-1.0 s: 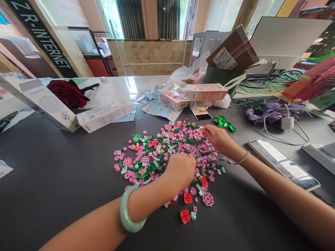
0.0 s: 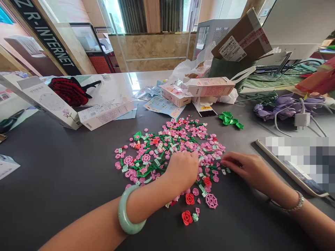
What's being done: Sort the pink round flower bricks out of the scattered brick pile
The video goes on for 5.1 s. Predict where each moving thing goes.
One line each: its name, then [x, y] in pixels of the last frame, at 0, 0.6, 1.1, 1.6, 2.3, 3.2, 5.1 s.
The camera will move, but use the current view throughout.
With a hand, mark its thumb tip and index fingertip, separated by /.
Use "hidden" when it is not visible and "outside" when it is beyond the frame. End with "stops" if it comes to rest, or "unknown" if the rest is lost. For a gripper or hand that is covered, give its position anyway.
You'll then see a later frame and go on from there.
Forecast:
left hand: [191, 167]/[191, 163] [204, 161]/[191, 162] [202, 162]/[189, 159] [202, 158]/[196, 137] [206, 167]/[198, 143] [211, 184]/[196, 154] unknown
right hand: [222, 161]/[223, 166] [226, 158]/[225, 163] [230, 158]/[228, 164] stops

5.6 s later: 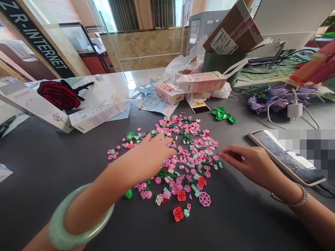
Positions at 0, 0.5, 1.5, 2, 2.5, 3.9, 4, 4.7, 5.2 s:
right hand: [219, 154]/[221, 160] [220, 155]/[221, 160] [219, 155]/[221, 161] [220, 155]/[221, 162] [219, 155]/[220, 162] [219, 155]/[221, 161] [217, 155]/[219, 161] [162, 124]/[160, 127] [164, 125]/[161, 128]

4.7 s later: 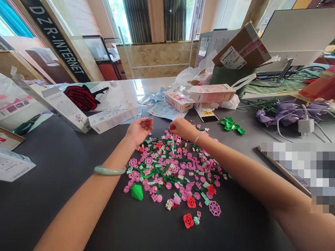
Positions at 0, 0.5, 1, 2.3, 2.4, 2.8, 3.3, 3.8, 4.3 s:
left hand: [144, 113]/[148, 115] [146, 115]/[150, 116] [149, 116]/[153, 117] [157, 121]/[158, 123] [157, 121]/[158, 123] [158, 121]/[159, 123] stops
right hand: [173, 130]/[171, 133] [175, 131]/[171, 133] [175, 133]/[173, 134] [184, 127]/[179, 130] [184, 127]/[179, 130] [184, 128]/[181, 130] [188, 142]/[184, 146] [187, 145]/[185, 152] [185, 144]/[185, 151]

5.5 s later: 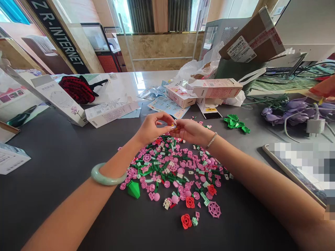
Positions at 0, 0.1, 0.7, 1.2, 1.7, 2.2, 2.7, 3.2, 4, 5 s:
bunch of small yellow bricks: [175, 128] [176, 129] [175, 150] [174, 171] hidden hidden hidden hidden hidden hidden
left hand: [174, 128]/[174, 124] [175, 129]/[175, 126] [169, 122]/[168, 118] [169, 123]/[169, 122] [169, 123]/[168, 123] [171, 123]/[169, 122] [173, 124]/[170, 122] [175, 126]/[173, 124] [178, 128]/[176, 128] [172, 126]/[171, 126]
right hand: [168, 124]/[165, 129] [169, 123]/[165, 127] [176, 158]/[182, 160] [177, 169]/[173, 170] [177, 170]/[175, 170] [172, 168]/[171, 174] [179, 186]/[185, 183] [221, 146]/[220, 147] [234, 125]/[233, 125] [233, 135]/[226, 138]

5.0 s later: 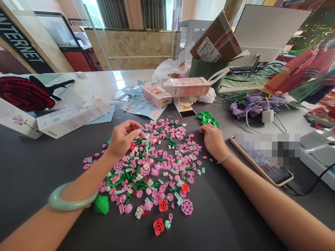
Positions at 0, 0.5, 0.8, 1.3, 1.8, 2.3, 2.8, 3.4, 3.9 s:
left hand: [142, 130]/[141, 130] [135, 128]/[135, 128] [134, 129]/[135, 129] [135, 131]/[136, 131] [135, 130]/[136, 131] [124, 124]/[125, 125] [118, 119]/[126, 125] [103, 110]/[117, 115] [84, 148]/[83, 154]
right hand: [205, 132]/[199, 135] [206, 130]/[198, 128] [206, 128]/[200, 125] [211, 121]/[209, 120] [208, 123]/[214, 129] [205, 142]/[208, 135] [205, 136]/[204, 132] [201, 129]/[204, 130] [202, 129]/[204, 130]

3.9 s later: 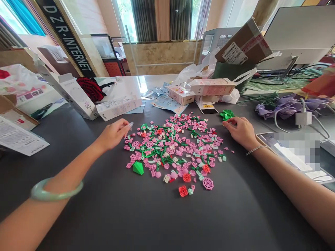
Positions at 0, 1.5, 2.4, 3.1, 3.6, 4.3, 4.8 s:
left hand: [130, 123]/[128, 128] [143, 172]/[155, 148] [136, 180]/[151, 152] [136, 181]/[152, 159] [137, 183]/[153, 162] [138, 185]/[153, 164] [137, 183]/[152, 159]
right hand: [224, 123]/[226, 125] [218, 119]/[219, 118] [219, 123]/[220, 122] [212, 134]/[212, 135] [184, 153]/[181, 153] [172, 154]/[174, 157] [172, 151]/[174, 156]

